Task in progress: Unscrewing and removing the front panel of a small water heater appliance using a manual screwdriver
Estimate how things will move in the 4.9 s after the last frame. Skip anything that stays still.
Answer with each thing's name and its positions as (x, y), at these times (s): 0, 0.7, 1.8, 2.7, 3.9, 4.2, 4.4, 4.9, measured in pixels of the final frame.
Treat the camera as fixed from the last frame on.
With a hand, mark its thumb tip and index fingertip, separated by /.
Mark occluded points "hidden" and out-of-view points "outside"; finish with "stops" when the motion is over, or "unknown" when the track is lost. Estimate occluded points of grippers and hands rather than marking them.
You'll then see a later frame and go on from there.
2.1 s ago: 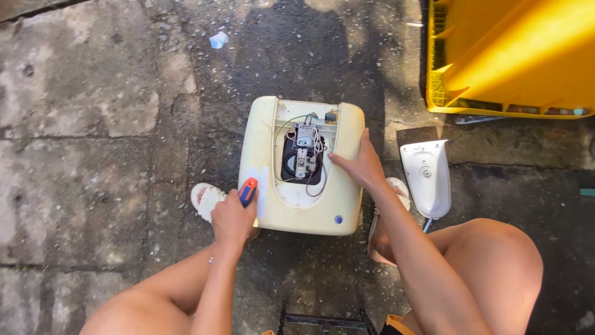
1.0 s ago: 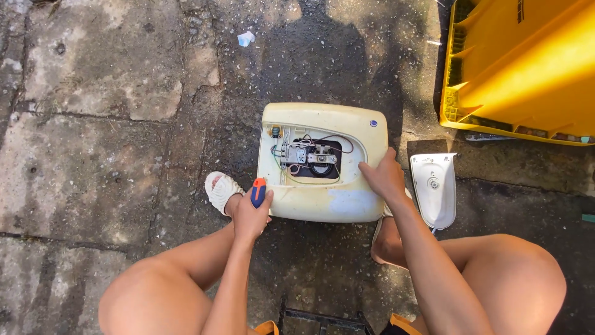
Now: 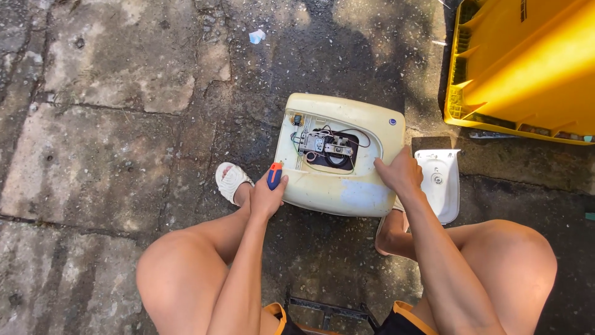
orange and blue screwdriver: (274, 177) (288, 183) (321, 63) (301, 68) (325, 84) (365, 127) (369, 127) (378, 125)
left hand: (287, 176)/(272, 167) (298, 183)/(284, 177) (346, 54)/(337, 69) (325, 59)/(321, 73) (352, 78)/(332, 105) (375, 138)/(363, 131) (373, 136)/(371, 136) (369, 137)/(370, 135)
right hand: (377, 161)/(402, 153) (387, 159)/(413, 148) (362, 165)/(379, 170) (362, 162)/(363, 169) (371, 165)/(380, 160) (396, 117)/(400, 89) (380, 127)/(377, 101) (383, 126)/(382, 112)

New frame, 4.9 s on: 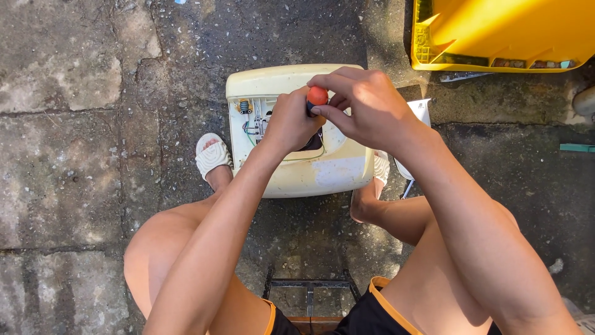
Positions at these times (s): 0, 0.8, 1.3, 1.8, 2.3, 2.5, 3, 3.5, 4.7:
left hand: (314, 115)/(315, 111) (320, 120)/(322, 122) (333, 125)/(327, 116) (335, 121)/(332, 103) (309, 115)/(300, 111) (318, 116)/(321, 109) (320, 119)/(313, 112) (319, 118)/(311, 115) (334, 118)/(315, 105)
right hand: (317, 107)/(312, 91) (316, 106)/(337, 104) (335, 108)/(337, 100) (343, 108)/(321, 106) (326, 107)/(315, 108) (335, 104)/(303, 112) (333, 106)/(332, 98) (299, 106)/(342, 92) (330, 102)/(341, 93)

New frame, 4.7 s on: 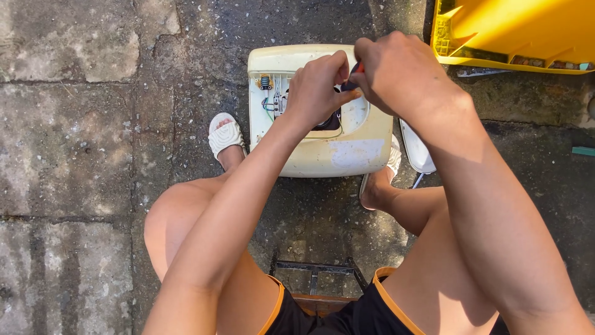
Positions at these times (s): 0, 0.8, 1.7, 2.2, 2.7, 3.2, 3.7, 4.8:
orange and blue screwdriver: (352, 79) (350, 79) (347, 76) (343, 59) outside outside outside outside
small metal screw: hidden hidden hidden hidden (358, 73) (358, 53) hidden hidden
left hand: (357, 94)/(340, 79) (354, 99)/(338, 83) (352, 92)/(344, 83) (351, 81)/(339, 68) outside/(295, 9) outside outside outside
right hand: (357, 74)/(369, 67) (352, 79)/(375, 70) (358, 81)/(355, 66) (359, 78)/(347, 31) (361, 101)/(364, 61) (357, 60)/(361, 54) (398, 35)/(390, 21) (423, 150)/(419, 143)

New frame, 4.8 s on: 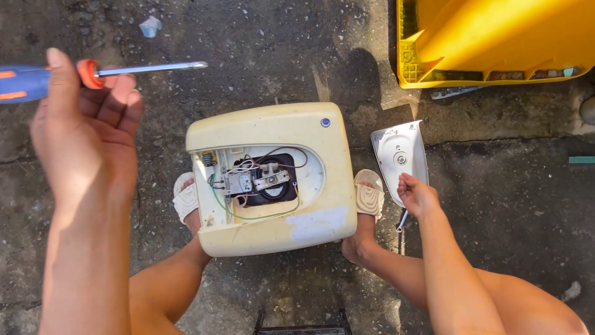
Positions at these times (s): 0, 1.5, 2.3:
orange and blue screwdriver: (74, 76) outside (12, 215)
left hand: (53, 55)/(91, 76) outside (57, 225)/(55, 216)
right hand: (405, 183)/(401, 174) (402, 112)/(406, 110) (276, 219)/(268, 211)

